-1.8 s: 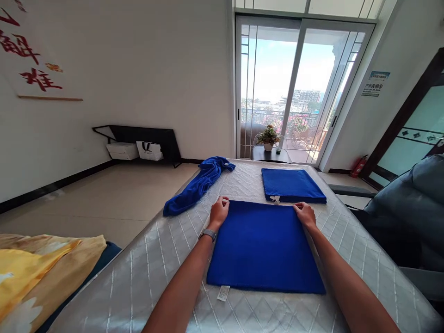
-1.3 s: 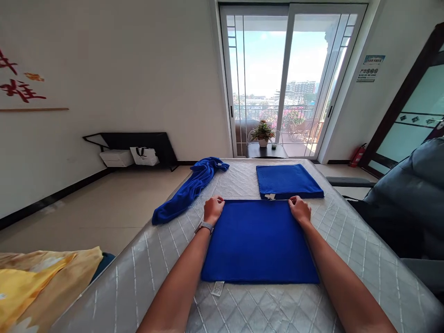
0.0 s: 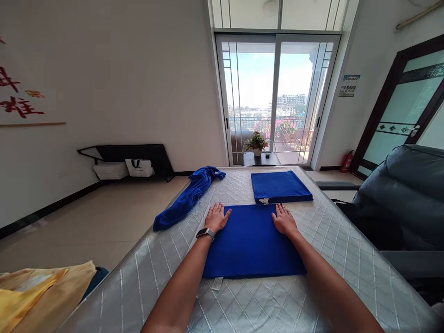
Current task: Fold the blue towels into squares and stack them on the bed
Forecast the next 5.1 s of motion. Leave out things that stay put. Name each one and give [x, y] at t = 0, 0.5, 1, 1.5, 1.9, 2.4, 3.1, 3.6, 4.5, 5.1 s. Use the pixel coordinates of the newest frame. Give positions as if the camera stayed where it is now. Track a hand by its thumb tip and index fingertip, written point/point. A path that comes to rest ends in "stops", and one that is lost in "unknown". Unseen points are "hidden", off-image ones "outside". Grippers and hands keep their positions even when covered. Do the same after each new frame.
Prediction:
left hand: [230, 210]/[225, 204] [271, 224]/[264, 214] [229, 229]/[220, 220] [240, 231]/[235, 219] [283, 241]/[277, 227] [227, 260]/[220, 240] [262, 265]/[259, 243] [277, 294]/[279, 262] [261, 283]/[269, 278] [266, 283]/[273, 288]
right hand: [273, 214]/[277, 205] [273, 214]/[277, 206] [276, 215]/[279, 206] [275, 235]/[280, 222] [278, 236]/[281, 223] [277, 235]/[282, 222] [281, 253]/[285, 237] [281, 254]/[285, 237] [290, 280]/[280, 269] [295, 280]/[286, 279]

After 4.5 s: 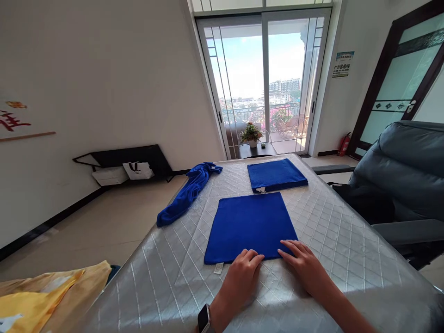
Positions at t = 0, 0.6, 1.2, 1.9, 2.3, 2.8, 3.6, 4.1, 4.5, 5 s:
blue towel with white tag: [252, 226] [252, 226] [253, 226] [248, 238] stops
left hand: [259, 261]/[267, 256] [263, 261]/[270, 264] [259, 259]/[263, 256] [225, 278]/[231, 260] [225, 287]/[230, 266] [285, 280]/[281, 252] [235, 271]/[230, 251] [257, 253]/[253, 232] unknown
right hand: [286, 256]/[277, 248] [291, 255]/[283, 255] [288, 257]/[283, 257] [289, 284]/[284, 259] [287, 289]/[284, 263] [283, 271]/[283, 250] [278, 250]/[281, 232] [273, 245]/[279, 227] [272, 244]/[278, 226] [269, 218]/[274, 207]

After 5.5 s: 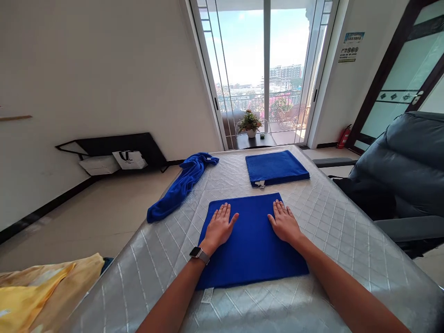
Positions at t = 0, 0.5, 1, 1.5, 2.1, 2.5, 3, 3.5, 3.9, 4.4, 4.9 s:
left hand: [237, 217]/[230, 205] [217, 215]/[209, 207] [222, 213]/[216, 205] [269, 202]/[268, 196] [223, 206]/[218, 198] [224, 206]/[218, 199] [224, 204]/[219, 194] [273, 207]/[271, 199] [227, 207]/[224, 199] [226, 207]/[219, 199] [220, 204]/[216, 198]
right hand: [268, 214]/[274, 202] [268, 204]/[272, 195] [267, 202]/[272, 193] [269, 203]/[271, 193] [269, 203]/[272, 194] [268, 206]/[271, 196] [268, 207]/[272, 197] [270, 208]/[272, 197] [267, 207]/[272, 197] [267, 203]/[271, 194] [268, 203]/[272, 193]

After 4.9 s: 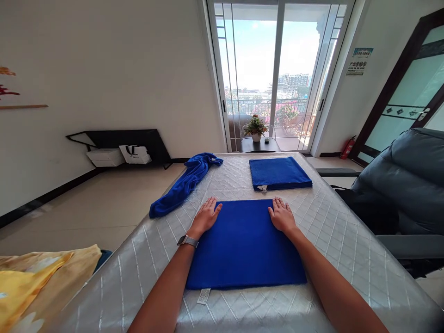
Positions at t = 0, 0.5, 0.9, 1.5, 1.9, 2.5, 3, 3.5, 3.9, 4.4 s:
left hand: [222, 206]/[218, 199] [262, 228]/[258, 213] [216, 220]/[211, 209] unknown

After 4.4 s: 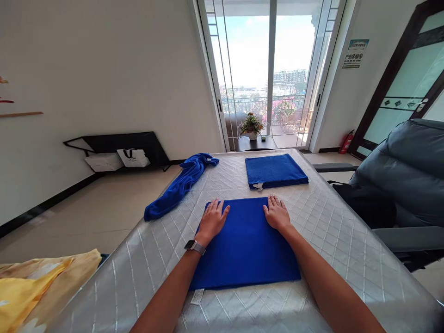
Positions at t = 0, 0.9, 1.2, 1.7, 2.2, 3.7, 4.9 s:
left hand: [230, 208]/[225, 201] [222, 213]/[214, 204] [223, 213]/[215, 204] [224, 212]/[216, 204] [227, 210]/[220, 200] [216, 228]/[209, 215] [222, 264]/[214, 241]
right hand: [265, 205]/[269, 196] [265, 206]/[269, 197] [265, 206]/[269, 197] [264, 220]/[270, 207] [265, 220]/[271, 208] [267, 237]/[273, 221] [268, 237]/[273, 221]

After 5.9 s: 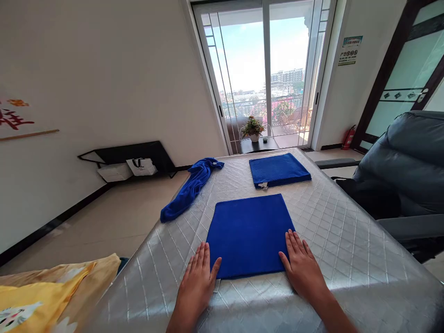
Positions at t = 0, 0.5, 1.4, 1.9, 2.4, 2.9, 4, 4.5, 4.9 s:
left hand: [222, 260]/[210, 241] [280, 240]/[275, 221] [223, 233]/[214, 221] [248, 233]/[242, 217] [260, 217]/[256, 205] [226, 213]/[218, 205] [231, 211]/[223, 202] [267, 206]/[265, 198] [232, 206]/[227, 200]
right hand: [279, 252]/[285, 233] [280, 253]/[284, 235] [272, 213]/[277, 202] [272, 213]/[277, 202] [272, 214]/[277, 203] [272, 213]/[277, 202] [269, 203]/[274, 194] stops

